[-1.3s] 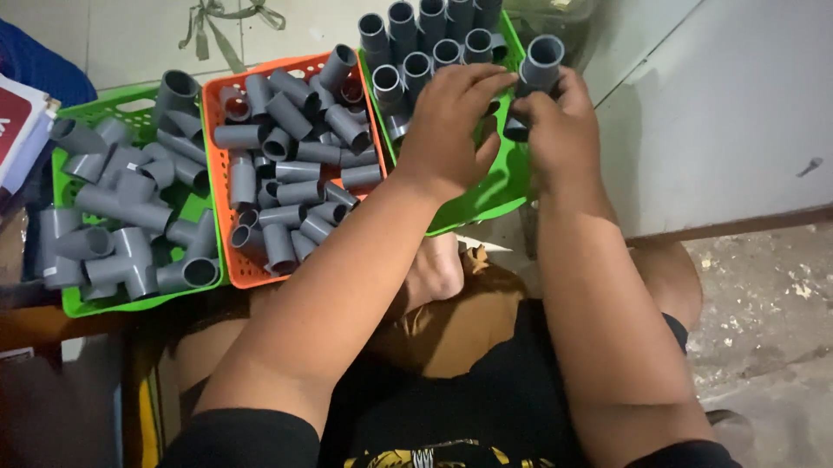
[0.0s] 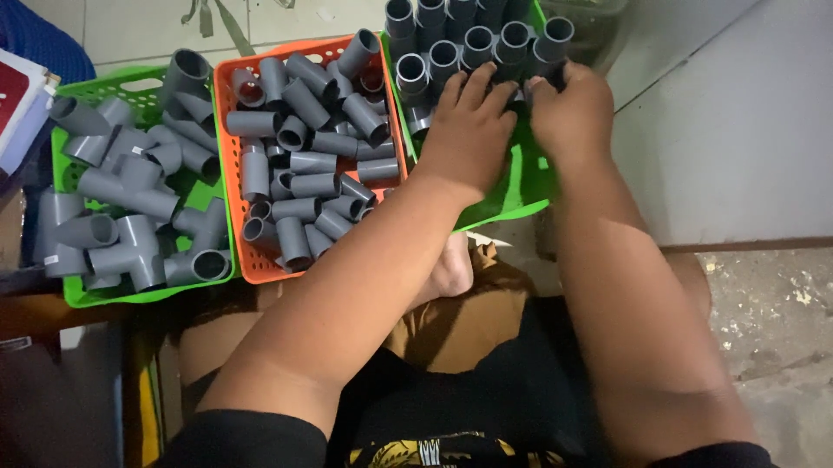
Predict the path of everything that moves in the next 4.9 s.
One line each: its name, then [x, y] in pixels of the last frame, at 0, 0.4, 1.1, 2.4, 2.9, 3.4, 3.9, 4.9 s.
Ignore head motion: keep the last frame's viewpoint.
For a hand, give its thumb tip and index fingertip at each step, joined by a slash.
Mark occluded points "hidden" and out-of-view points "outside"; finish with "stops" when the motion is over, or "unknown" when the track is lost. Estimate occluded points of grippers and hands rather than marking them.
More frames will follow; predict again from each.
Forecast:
gray PVC tee fitting: [75, 226] [75, 226] [75, 226] [75, 226] [75, 226] [75, 226] [93, 214] [122, 201]
left hand: [501, 130]/[510, 120] [500, 130]/[509, 119] [501, 133]/[511, 122] [451, 166]/[437, 140] [218, 200]/[195, 183] [95, 242]/[10, 229] [89, 231]/[10, 215] [104, 231]/[63, 208]
right hand: [538, 82]/[542, 94] [541, 83]/[542, 94] [541, 88]/[560, 78] [491, 113]/[514, 88] [281, 190]/[276, 156] [155, 253]/[141, 215] [194, 245]/[206, 218] [202, 174]/[204, 150]

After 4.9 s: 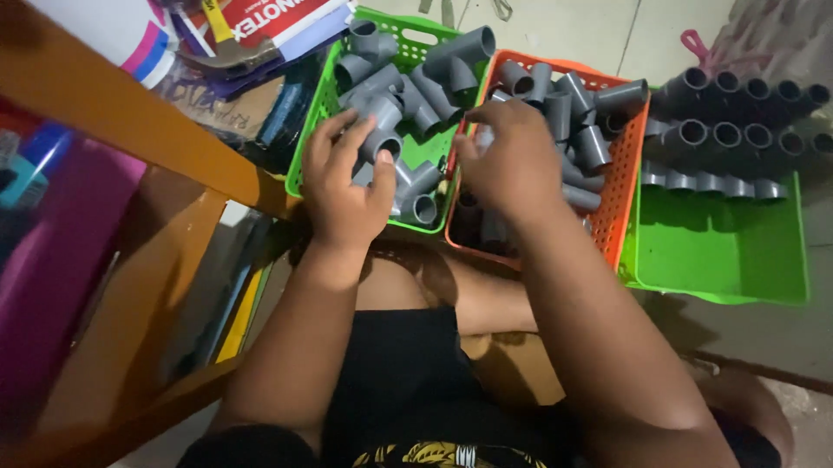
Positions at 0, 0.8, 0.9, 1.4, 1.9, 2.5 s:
gray PVC tee fitting: [376, 127] [517, 154] [516, 150] [516, 160] [521, 174] [519, 166]
short gray PVC pipe: hidden [559, 178] [561, 176] [589, 168] [571, 183] [574, 175]
left hand: [384, 150]/[373, 117] [516, 147]/[521, 133] [510, 144]/[515, 133] [505, 128]/[517, 139] [527, 146]/[524, 155] [515, 142]/[520, 148]
right hand: [463, 136]/[470, 118] [541, 179]/[550, 183] [544, 179]/[553, 183] [607, 169]/[615, 157] [583, 187]/[591, 157] [605, 176]/[582, 154]

